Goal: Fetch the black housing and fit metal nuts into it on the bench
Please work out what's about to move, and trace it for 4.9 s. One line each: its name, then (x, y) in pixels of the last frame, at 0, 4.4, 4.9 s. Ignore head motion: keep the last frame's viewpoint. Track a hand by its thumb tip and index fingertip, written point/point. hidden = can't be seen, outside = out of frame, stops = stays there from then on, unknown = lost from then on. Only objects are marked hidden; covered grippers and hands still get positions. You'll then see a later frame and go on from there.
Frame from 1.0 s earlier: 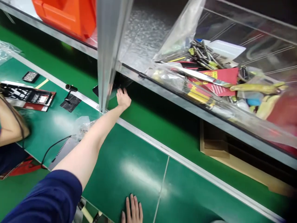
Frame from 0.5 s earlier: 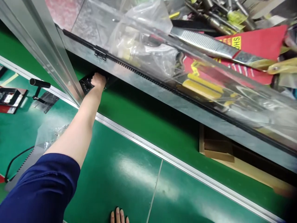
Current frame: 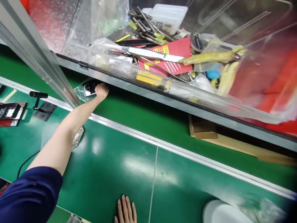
black plastic housing: (92, 88) outside outside
left hand: (105, 86)/(104, 86) outside outside

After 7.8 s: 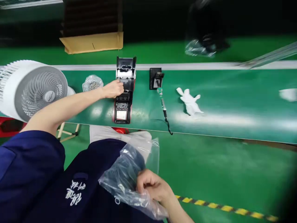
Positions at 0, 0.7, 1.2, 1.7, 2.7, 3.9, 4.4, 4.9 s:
empty clear plastic bag: (131, 178) (130, 154) (129, 146) (99, 118) (86, 86) (90, 100) stops
left hand: (118, 93)/(117, 95) (120, 92)/(120, 93) (126, 136)/(135, 121) (88, 99)/(88, 97) (94, 96)/(95, 92) (115, 113)/(118, 111) stops
right hand: (150, 203)/(145, 202) (137, 159)/(134, 163) (136, 144)/(134, 146) (98, 114)/(102, 108) unknown

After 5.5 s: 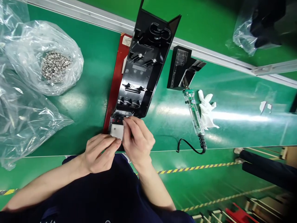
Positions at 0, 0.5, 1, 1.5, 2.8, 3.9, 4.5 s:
black plastic housing: (139, 77) (138, 77) (141, 82) (139, 85) (136, 83) stops
small metal nuts: hidden hidden hidden hidden (120, 155) (113, 149) (111, 152)
left hand: (114, 143)/(119, 142) (110, 143)/(117, 141) (46, 70)/(53, 71) (46, 54)/(49, 57) (120, 156)/(122, 153) (111, 151)/(118, 149) (109, 151)/(117, 149)
right hand: (127, 121)/(125, 120) (120, 112)/(118, 108) (126, 138)/(125, 139) (133, 157)/(132, 157) (120, 157)/(123, 157) (117, 152)/(115, 151) (141, 118)/(138, 119)

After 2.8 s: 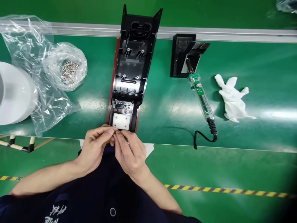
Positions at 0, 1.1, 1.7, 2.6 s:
small metal nuts: (115, 131) (110, 126) (108, 127) hidden
left hand: (115, 130)/(117, 129) (108, 128)/(114, 125) (106, 127)/(112, 125) (126, 172)/(136, 174)
right hand: (117, 134)/(117, 132) (114, 130)/(111, 127) (135, 102)/(134, 103) (172, 120)/(174, 118)

